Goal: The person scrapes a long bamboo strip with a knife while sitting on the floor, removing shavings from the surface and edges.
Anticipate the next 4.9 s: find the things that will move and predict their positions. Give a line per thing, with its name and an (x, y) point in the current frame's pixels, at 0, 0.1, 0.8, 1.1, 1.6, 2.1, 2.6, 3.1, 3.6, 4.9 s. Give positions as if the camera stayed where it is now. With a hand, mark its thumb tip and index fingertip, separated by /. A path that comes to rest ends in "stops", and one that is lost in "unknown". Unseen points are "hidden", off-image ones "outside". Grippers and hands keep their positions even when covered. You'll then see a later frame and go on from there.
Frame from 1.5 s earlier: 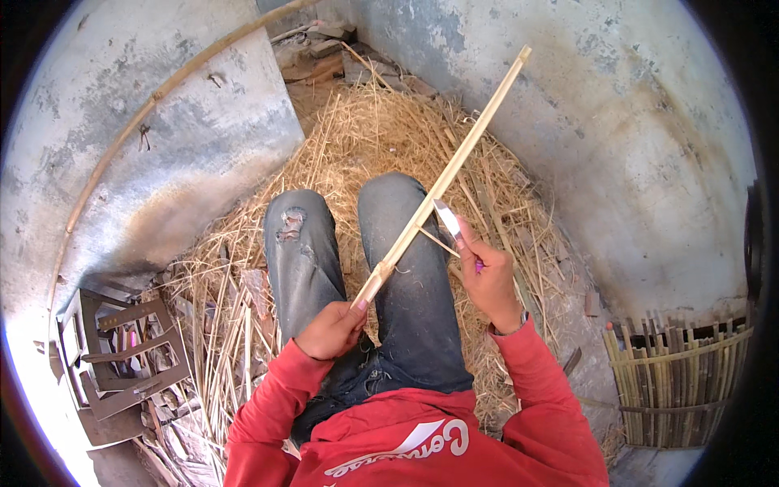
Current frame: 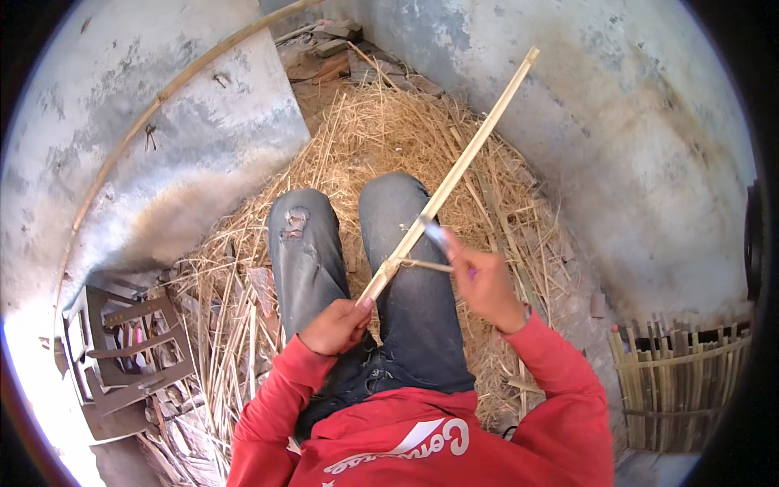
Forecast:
long bamboo strip: (432, 207) (433, 207) (431, 213) (409, 173) (345, 74) (343, 94) (358, 82) (362, 96) (363, 125) (348, 86)
knife with pink handle: (449, 247) (425, 283) (655, 391) (567, 202) (363, 55) (368, 96) (386, 85) (428, 74) (441, 79) (458, 85)
left hand: (367, 294)/(354, 326) (367, 296)/(355, 328) (371, 298)/(361, 329) (347, 273)/(343, 295) (305, 142)/(304, 172) (300, 155)/(301, 183) (304, 162)/(302, 187) (291, 193)/(286, 207) (304, 206)/(296, 196) (266, 189)/(275, 199)

